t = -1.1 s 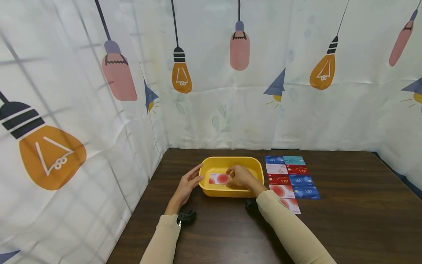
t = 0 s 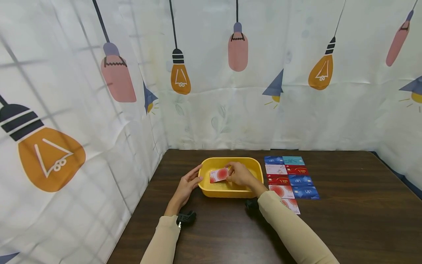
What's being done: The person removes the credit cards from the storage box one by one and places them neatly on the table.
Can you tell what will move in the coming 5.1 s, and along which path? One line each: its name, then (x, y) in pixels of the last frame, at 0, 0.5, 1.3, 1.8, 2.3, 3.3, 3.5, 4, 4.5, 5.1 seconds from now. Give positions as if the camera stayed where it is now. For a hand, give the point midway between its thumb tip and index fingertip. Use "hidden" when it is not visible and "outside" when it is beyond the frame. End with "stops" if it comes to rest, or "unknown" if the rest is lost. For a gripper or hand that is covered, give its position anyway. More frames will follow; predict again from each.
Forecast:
white card with red circle: (220, 175) (221, 171) (236, 175) (245, 177) (255, 179) (274, 184) (278, 186) (285, 189) (296, 195) (306, 199)
right hand: (219, 175) (221, 170) (238, 175) (248, 177) (258, 178) (278, 184) (281, 185) (290, 189) (302, 194) (312, 198)

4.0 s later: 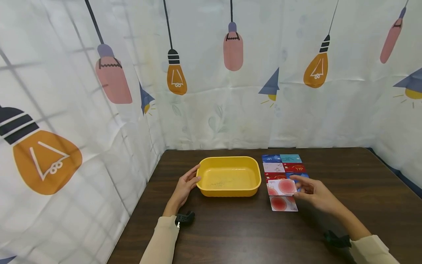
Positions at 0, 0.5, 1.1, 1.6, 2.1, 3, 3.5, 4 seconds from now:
white card with red circle: (282, 187) (293, 193) (303, 197) (308, 199) (311, 203) stops
right hand: (287, 186) (299, 192) (309, 196) (315, 199) (318, 203) (315, 206) stops

